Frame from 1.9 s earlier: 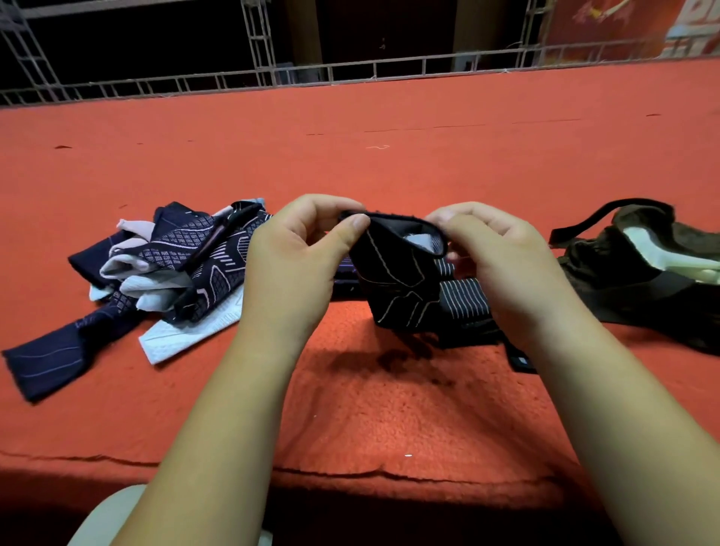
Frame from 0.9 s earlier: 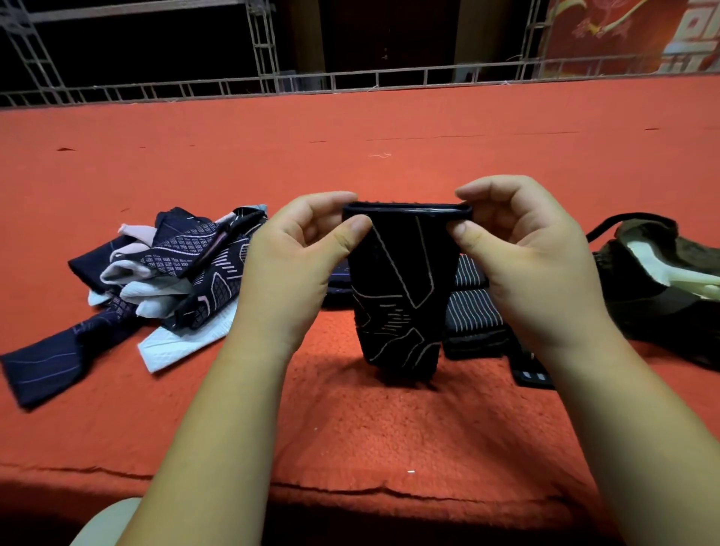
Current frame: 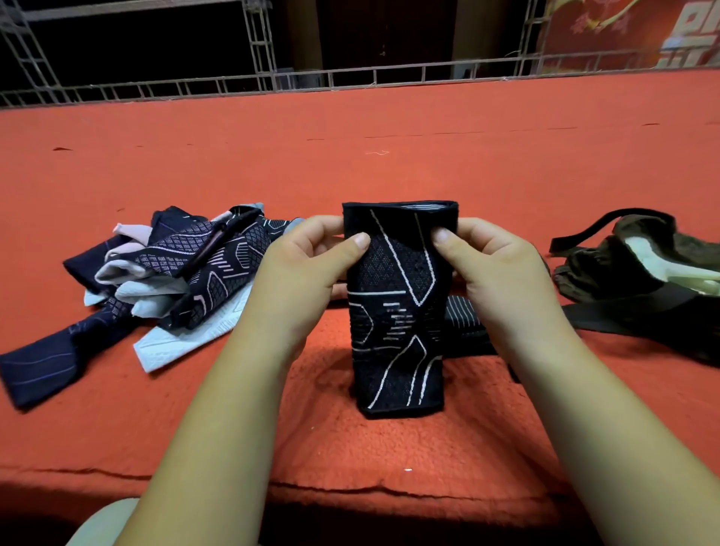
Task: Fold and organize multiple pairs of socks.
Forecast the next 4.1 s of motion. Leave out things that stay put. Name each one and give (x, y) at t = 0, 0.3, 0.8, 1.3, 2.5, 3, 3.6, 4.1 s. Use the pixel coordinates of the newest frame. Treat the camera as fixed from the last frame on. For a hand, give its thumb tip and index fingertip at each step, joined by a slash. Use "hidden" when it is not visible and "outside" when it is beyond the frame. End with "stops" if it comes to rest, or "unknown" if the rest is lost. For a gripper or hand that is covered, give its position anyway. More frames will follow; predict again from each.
black sock with white lines: (398, 310) (396, 313) (404, 311) (401, 304) (401, 289) (395, 277) (402, 285) (383, 289)
left hand: (359, 245)/(363, 239) (360, 249)/(362, 245) (366, 269)/(375, 251) (345, 259)/(367, 244) (377, 270)/(383, 268) (363, 262)/(371, 252) (351, 248)/(371, 258) (368, 290)/(366, 279)
right hand: (440, 237)/(428, 236) (421, 277)/(412, 272) (436, 260)/(424, 245) (436, 283)/(422, 265) (427, 262)/(417, 266) (421, 275)/(405, 252) (437, 261)/(415, 255) (409, 287)/(404, 275)

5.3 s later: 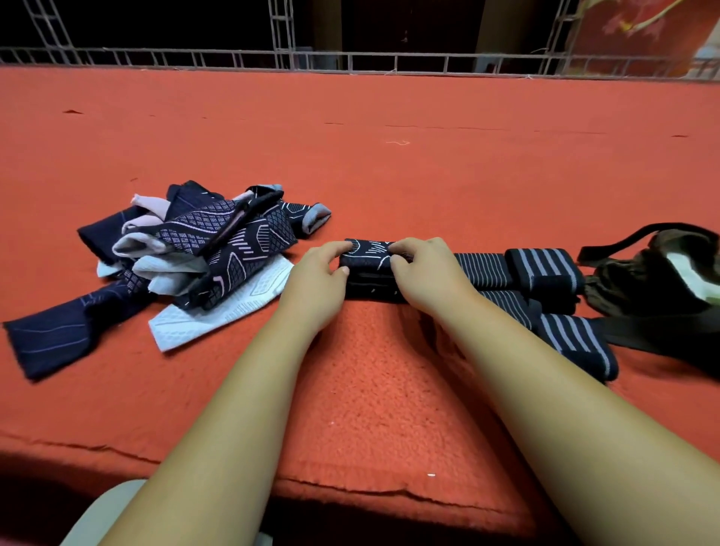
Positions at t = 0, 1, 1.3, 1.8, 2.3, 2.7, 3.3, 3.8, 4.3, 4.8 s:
black sock with white lines: (369, 256) (433, 272) stops
black sock with pink diamond pattern: (197, 223) (198, 208) (193, 212) (236, 160) (349, 271) (415, 321) (418, 325) (422, 318) (434, 338) (431, 331)
left hand: (344, 268)/(352, 244) (183, 260)/(194, 237) (184, 236)/(194, 230) (194, 135)/(214, 125) (291, 129)/(306, 131) (366, 246)/(365, 270) (354, 261)/(354, 248) (376, 236)/(373, 230) (407, 253)/(388, 278) (395, 305)/(406, 264)
right hand: (398, 255)/(386, 246) (288, 266)/(274, 263) (289, 265)/(275, 263) (279, 210)/(316, 174) (401, 177)/(392, 180) (453, 256)/(448, 257) (452, 265)/(449, 264) (467, 246)/(459, 244) (476, 276)/(466, 290) (467, 300)/(457, 303)

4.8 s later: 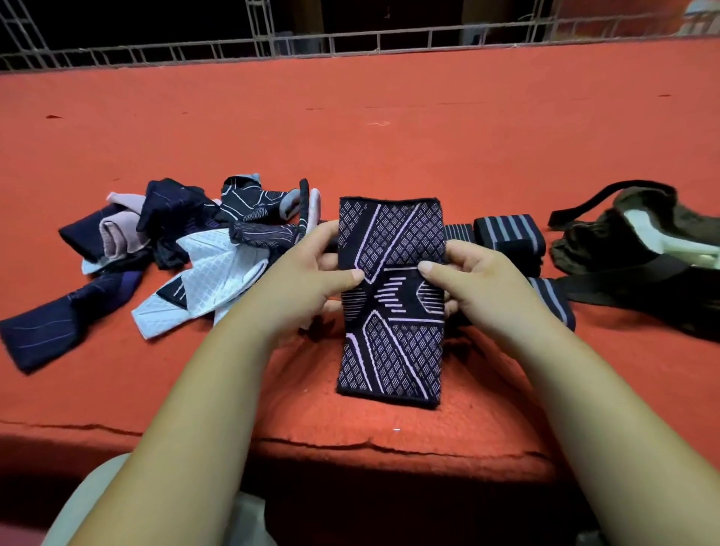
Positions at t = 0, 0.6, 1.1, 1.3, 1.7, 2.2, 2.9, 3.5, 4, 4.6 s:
black sock with pink diamond pattern: (390, 299) (390, 299) (390, 302) (390, 305) (403, 293) (395, 272) (391, 274) (389, 277) (384, 261) (392, 280)
left hand: (358, 278)/(367, 238) (330, 265)/(363, 251) (362, 260)/(366, 245) (355, 253)/(361, 253) (376, 268)/(381, 271) (367, 257)/(371, 246) (361, 248)/(357, 240) (354, 247)/(344, 239) (343, 257)/(339, 220) (368, 254)/(362, 224)
right hand: (426, 269)/(418, 272) (458, 255)/(422, 243) (416, 274)/(417, 230) (416, 271)/(416, 239) (427, 247)/(432, 230) (414, 267)/(403, 260) (423, 246)/(434, 250) (431, 238)/(439, 241) (431, 253)/(435, 216) (427, 261)/(429, 240)

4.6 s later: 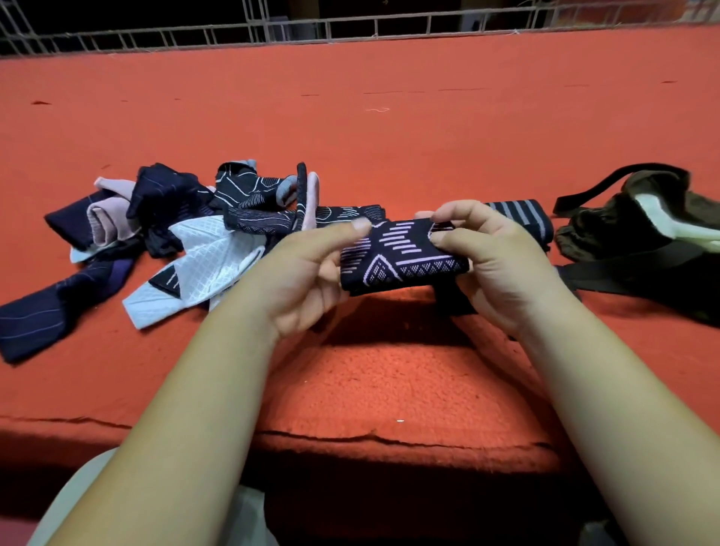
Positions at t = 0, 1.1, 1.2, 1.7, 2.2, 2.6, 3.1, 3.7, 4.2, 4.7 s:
black sock with pink diamond pattern: (403, 254) (330, 183) (327, 186) (321, 206) (335, 205) stops
light pink sock: (312, 203) (312, 203) (312, 203) (263, 239) (184, 221) (55, 243) hidden hidden hidden hidden
left hand: (369, 237)/(363, 207) (313, 200)/(308, 195) (318, 202)/(305, 194) (312, 253)/(288, 211) (224, 230)/(212, 202) (169, 241)/(153, 233) (160, 150)/(155, 142) (323, 59)/(344, 80) (365, 118)/(363, 116) (365, 134)/(359, 139)
right hand: (431, 245)/(434, 222) (368, 183)/(379, 178) (368, 190)/(374, 190) (367, 204)/(387, 197) (330, 200)/(342, 195) (239, 265)/(237, 249) (256, 224)/(223, 187) (413, 131)/(409, 111) (427, 167)/(419, 139) (403, 172)/(404, 159)

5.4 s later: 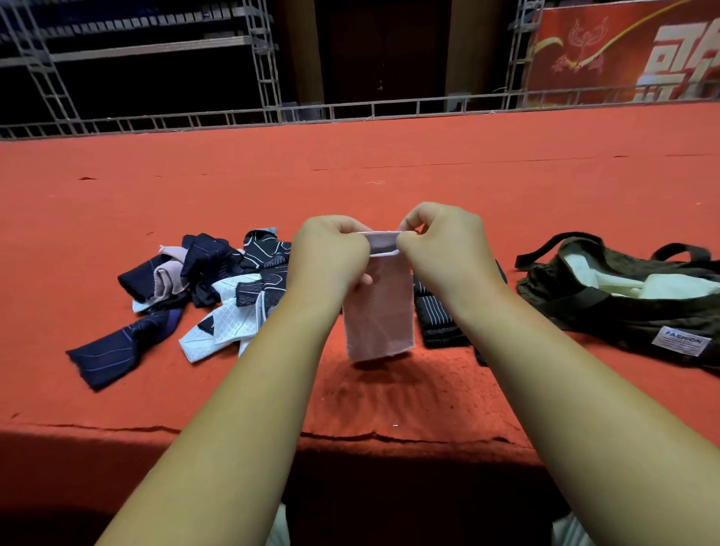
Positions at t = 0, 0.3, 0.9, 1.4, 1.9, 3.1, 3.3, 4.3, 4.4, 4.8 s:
light pink sock: (379, 298) (382, 290) (373, 291) (379, 290) (386, 307) (379, 322) (379, 321) (379, 312) (380, 311) (378, 302)
left hand: (346, 254)/(377, 241) (362, 251)/(372, 243) (349, 238)/(369, 231) (361, 232)/(370, 236) (373, 291)/(378, 287) (354, 296)/(369, 285) (343, 298)/(363, 293) (369, 295)/(374, 296) (370, 303)/(375, 303) (355, 311)/(367, 290)
right hand: (416, 240)/(400, 240) (420, 233)/(410, 242) (403, 244)/(398, 249) (401, 231)/(395, 241) (419, 250)/(411, 279) (412, 294)/(399, 286) (424, 293)/(403, 291) (399, 296)/(393, 303) (401, 296)/(393, 300) (406, 307)/(390, 289)

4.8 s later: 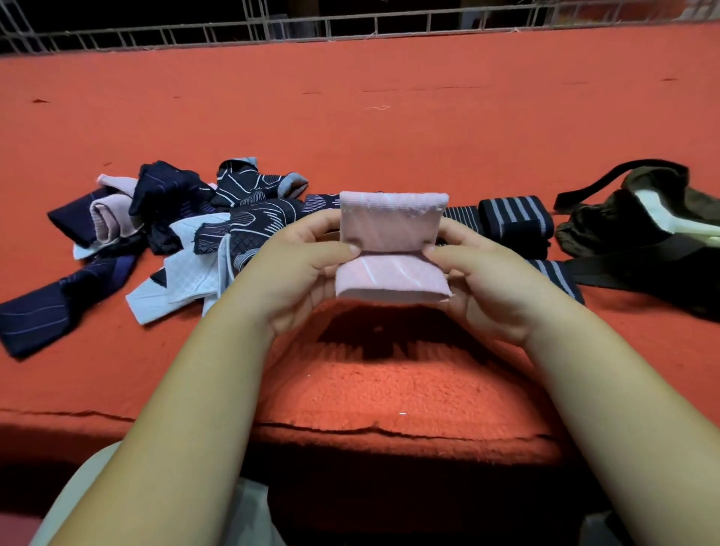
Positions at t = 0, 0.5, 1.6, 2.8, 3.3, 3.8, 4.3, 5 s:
light pink sock: (393, 248) (391, 263) (347, 175) (342, 195) stops
black patterned sock with gray cuff: (261, 229) (261, 229) hidden (269, 231) (245, 231) (265, 191) (377, 239) (403, 262)
left hand: (352, 261)/(368, 232) (368, 247)/(382, 246) (319, 185)/(325, 171) (268, 259)/(253, 226) (242, 238)/(248, 236) (264, 173)/(272, 148) (346, 128)/(353, 164) (363, 226)/(366, 215)
right hand: (422, 257)/(400, 231) (415, 263)/(407, 237) (384, 183)/(366, 170) (359, 222)/(347, 214) (276, 272)/(278, 231) (323, 209)/(304, 206) (422, 204)/(411, 197) (418, 256)/(427, 261)

